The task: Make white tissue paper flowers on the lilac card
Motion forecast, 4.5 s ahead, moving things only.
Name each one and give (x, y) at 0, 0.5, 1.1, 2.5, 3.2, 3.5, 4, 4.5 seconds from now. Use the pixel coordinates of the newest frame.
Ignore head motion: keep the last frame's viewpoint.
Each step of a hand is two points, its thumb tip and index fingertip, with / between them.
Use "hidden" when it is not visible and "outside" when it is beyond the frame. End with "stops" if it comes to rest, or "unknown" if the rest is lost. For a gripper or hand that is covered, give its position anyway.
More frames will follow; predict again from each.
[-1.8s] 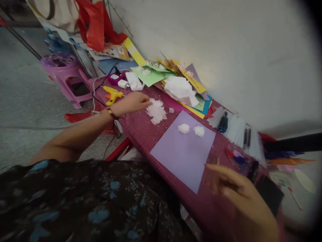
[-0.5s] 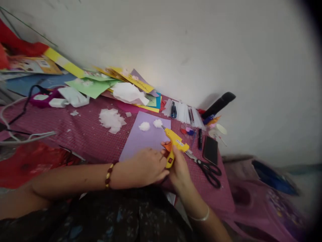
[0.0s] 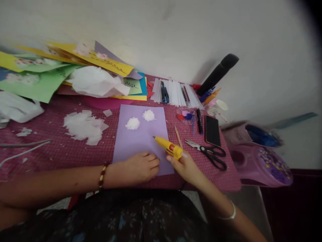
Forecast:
yellow hot glue gun: (170, 147) (169, 147) (171, 149) (175, 149) stops
right hand: (166, 156)/(166, 153) (167, 154)/(168, 154) (168, 155)/(170, 156) (170, 158)/(172, 155) (169, 158)/(171, 155) (169, 158)/(170, 153) (169, 157)/(172, 155) (169, 157)/(171, 156)

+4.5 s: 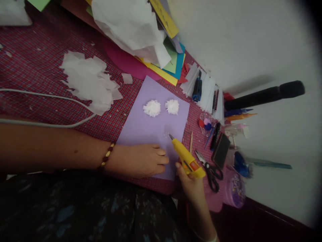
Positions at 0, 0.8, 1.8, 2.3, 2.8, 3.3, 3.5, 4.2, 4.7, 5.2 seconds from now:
yellow hot glue gun: (188, 159) (189, 160) (189, 161) (187, 162) (187, 157) (189, 161) (192, 160) (198, 160) (179, 123) (166, 94)
right hand: (176, 162)/(177, 161) (178, 165)/(179, 162) (177, 165)/(180, 160) (176, 167)/(178, 161) (177, 163)/(177, 162) (177, 166)/(177, 161) (181, 167)/(178, 160) (194, 170)/(183, 159) (188, 150)/(180, 138) (212, 105)/(210, 104)

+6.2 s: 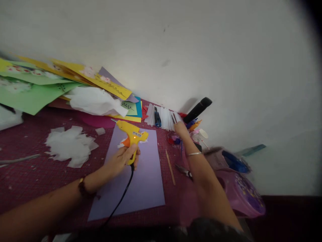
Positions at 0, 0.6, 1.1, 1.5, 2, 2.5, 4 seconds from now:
yellow hot glue gun: (133, 134) (129, 128) (133, 130) (137, 136) (133, 137) (150, 157) (167, 168)
long translucent glue stick: hidden (171, 148) (173, 155) (173, 165) (177, 155) (187, 196) (217, 184)
left hand: (138, 142)/(140, 155) (128, 132)/(136, 147) (139, 149)/(131, 158) (141, 156)/(135, 161) (143, 157)/(140, 161) unknown
right hand: (171, 123)/(174, 122) (183, 161)/(179, 163) (185, 166)/(182, 170) (179, 170)/(177, 177) (192, 172)/(176, 154) (147, 176)/(141, 159) (161, 174)/(163, 173)

